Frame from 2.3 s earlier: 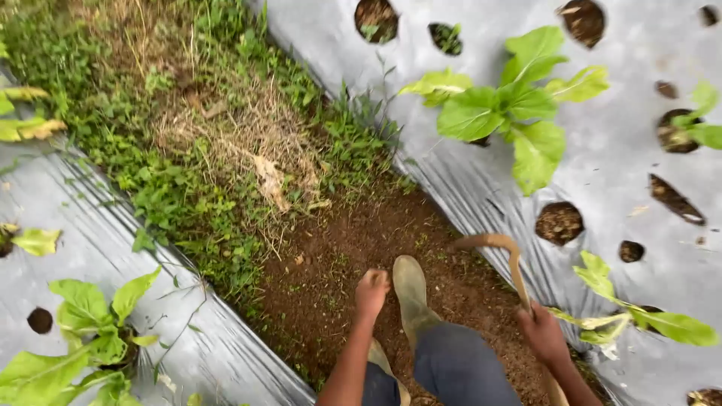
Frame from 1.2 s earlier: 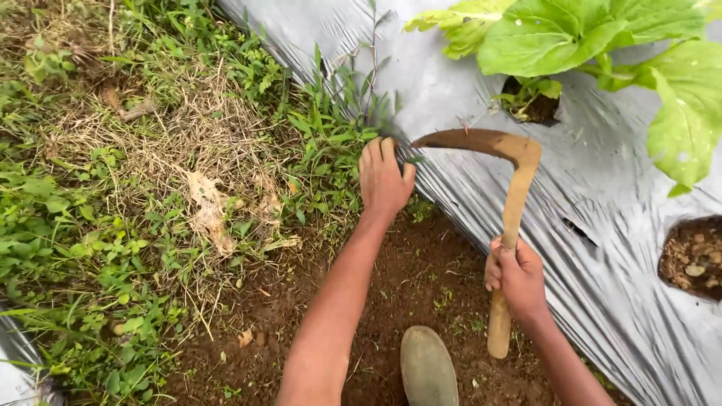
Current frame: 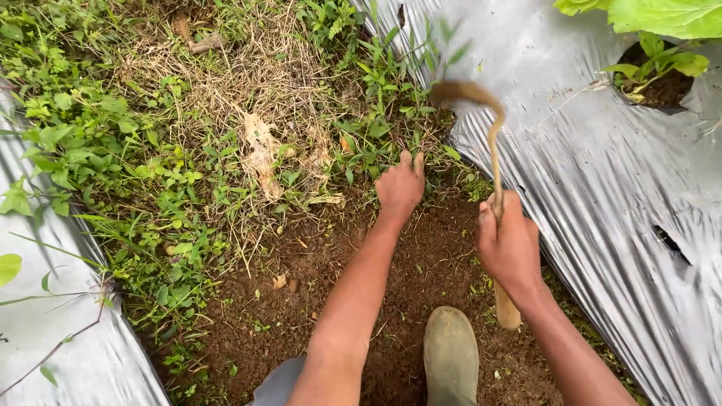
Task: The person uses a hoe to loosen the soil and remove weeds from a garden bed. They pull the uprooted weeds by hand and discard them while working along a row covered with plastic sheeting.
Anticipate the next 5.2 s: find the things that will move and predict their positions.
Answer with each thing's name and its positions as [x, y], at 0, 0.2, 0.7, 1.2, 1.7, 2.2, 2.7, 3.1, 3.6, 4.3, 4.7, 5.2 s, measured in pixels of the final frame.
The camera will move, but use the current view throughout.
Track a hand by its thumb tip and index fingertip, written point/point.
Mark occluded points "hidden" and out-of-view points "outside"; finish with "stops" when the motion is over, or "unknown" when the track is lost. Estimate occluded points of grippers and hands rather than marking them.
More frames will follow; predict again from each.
curved sickle with wooden handle: [496, 175] [500, 174] [560, 185] [638, 199] [627, 200] [552, 213] [521, 195] [499, 199] [504, 209] [585, 208] [628, 217] [598, 231]
clump of narrow-leaved grassy weeds: [397, 107] [397, 106] [401, 111] [411, 131] [395, 127] [393, 130] [391, 135] [386, 137] [380, 140] [381, 139] [387, 146] [388, 147]
left hand: [422, 156]/[412, 170] [424, 158]/[412, 173] [421, 162]/[411, 174] [475, 225]/[480, 198] [463, 157]/[445, 153] [447, 164]/[433, 137] [446, 167]/[429, 148] [443, 174]/[426, 155] [436, 179]/[421, 164] [436, 167]/[421, 152] [492, 164]/[464, 142] [476, 174]/[454, 166]
right hand: [488, 211]/[482, 210] [479, 213]/[480, 213] [545, 224]/[537, 231] [604, 233]/[603, 242] [595, 239]/[595, 247] [540, 252]/[531, 256] [509, 233]/[505, 229] [489, 236]/[490, 221] [493, 246]/[496, 229] [570, 247]/[562, 254] [604, 250]/[594, 249] [583, 266]/[574, 265]

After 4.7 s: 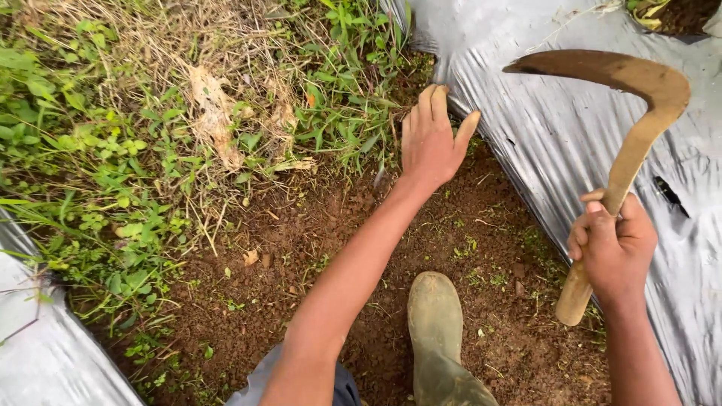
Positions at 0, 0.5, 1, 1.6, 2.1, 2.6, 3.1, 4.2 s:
curved sickle with wooden handle: [626, 167] [591, 184] [536, 194] [492, 204] [563, 195] [576, 194] [578, 180] [454, 148]
left hand: [476, 113]/[444, 88] [458, 126]/[433, 118] [437, 140]/[428, 140] [416, 151]/[411, 149] [388, 146]/[382, 154] [371, 163]/[377, 148] [452, 139]/[456, 131] [406, 121]/[389, 106]
right hand: [597, 205]/[586, 205] [573, 224]/[564, 223] [523, 231]/[523, 233] [504, 257]/[505, 247] [543, 245]/[551, 227] [553, 243]/[556, 231] [547, 231]/[548, 222] [450, 190]/[453, 172]

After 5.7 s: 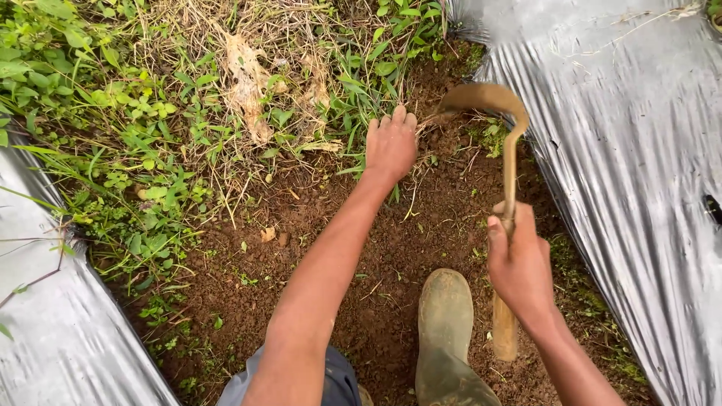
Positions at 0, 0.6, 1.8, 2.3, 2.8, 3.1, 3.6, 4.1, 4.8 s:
curved sickle with wooden handle: [510, 180] [486, 183] [503, 197] [588, 204] [585, 202] [564, 200] [540, 206] [516, 231] [486, 168]
clump of narrow-leaved grassy weeds: [381, 99] [381, 102] [369, 118] [362, 123] [327, 121] [328, 128] [331, 139] stops
left hand: [413, 135]/[410, 133] [413, 138]/[410, 139] [401, 161]/[393, 163] [367, 160]/[358, 166] [323, 147]/[314, 153] [413, 134]/[390, 101] [428, 150]/[429, 130] [400, 160]/[393, 158] [388, 179]/[365, 132]
right hand: [495, 228]/[491, 215] [480, 223]/[479, 213] [495, 240]/[488, 236] [554, 259]/[555, 256] [554, 256]/[555, 252] [542, 250]/[541, 243] [527, 252]/[523, 245] [509, 280]/[506, 271] [475, 212]/[470, 203]

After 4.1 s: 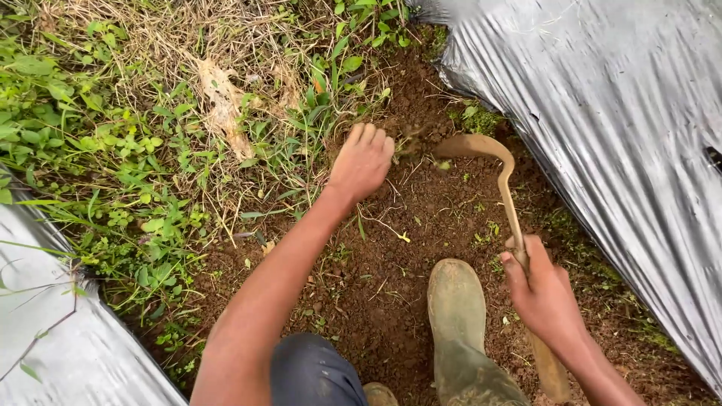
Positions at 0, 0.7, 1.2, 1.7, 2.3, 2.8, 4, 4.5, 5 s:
curved sickle with wooden handle: [510, 211] [465, 152] [468, 171] [486, 189] [508, 154] [490, 156] [480, 181] [491, 199] [517, 164]
clump of narrow-leaved grassy weeds: [310, 147] [315, 148] [315, 150] [318, 158] [306, 161] stops
left hand: [384, 155]/[378, 154] [377, 175]/[346, 133] [354, 180]/[352, 167] [347, 199]/[348, 187] [370, 162]/[389, 113] [372, 144]/[380, 122] [377, 157]/[384, 154] [377, 164]/[387, 161] [396, 130]/[383, 123]
right hand: [509, 263]/[505, 254] [461, 198]/[455, 190] [463, 221]/[455, 215] [484, 232]/[479, 223] [495, 202]/[493, 196] [482, 200]/[479, 191] [483, 226]/[481, 225] [488, 248]/[482, 243] [499, 213]/[501, 212]

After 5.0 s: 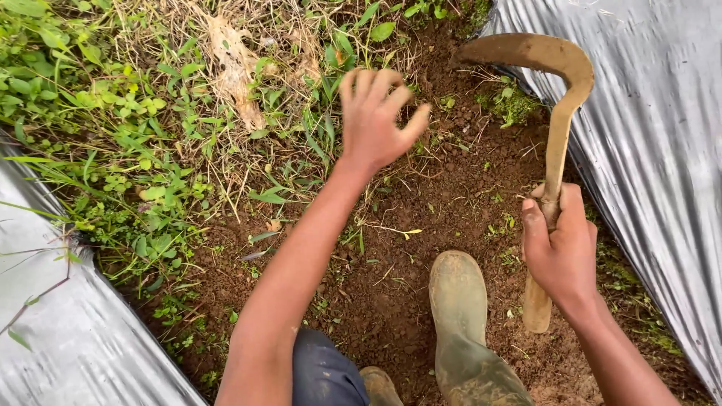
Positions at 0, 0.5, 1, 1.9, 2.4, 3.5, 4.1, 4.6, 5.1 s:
curved sickle with wooden handle: [556, 152] [523, 168] [507, 176] [516, 223] [555, 256] [598, 241] [551, 178] [455, 172] [467, 165]
clump of narrow-leaved grassy weeds: [318, 135] [318, 135] [318, 135] [330, 141] [315, 170] [313, 175] [343, 162] [324, 154] [324, 154]
left hand: [428, 106]/[414, 98] [419, 131]/[421, 131] [420, 141]/[424, 140] [393, 174]/[399, 169] [353, 218]/[354, 226] [367, 279]/[365, 234] [350, 248]/[355, 236] [304, 258]/[299, 231] [304, 185]/[282, 211]
right hand: [531, 203]/[533, 202] [518, 219]/[515, 209] [507, 228]/[501, 221] [519, 278]/[512, 264] [547, 312]/[548, 295] [581, 285]/[586, 274] [535, 216]/[533, 219] [440, 208]/[435, 203] [440, 204]/[447, 195]

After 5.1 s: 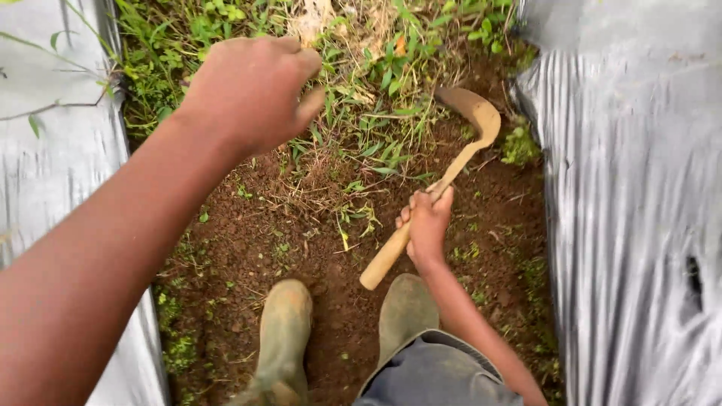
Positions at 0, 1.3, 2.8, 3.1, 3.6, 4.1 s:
curved sickle with wooden handle: [455, 169] [533, 113] [530, 151] [520, 150] [511, 153] [508, 148]
thin weed sprig with long leaves: hidden [413, 46] [461, 115] [475, 104] [476, 112] [425, 135]
left hand: [317, 89]/[290, 100] [438, 111]/[429, 79] [418, 110]/[458, 91] [436, 115]/[466, 81] [424, 104]/[439, 92] [416, 108]/[404, 97]
right hand: [418, 193]/[427, 187] [483, 151]/[491, 138] [481, 181]/[486, 166] [476, 183]/[477, 175] [471, 186]/[473, 172] [469, 187]/[469, 172]

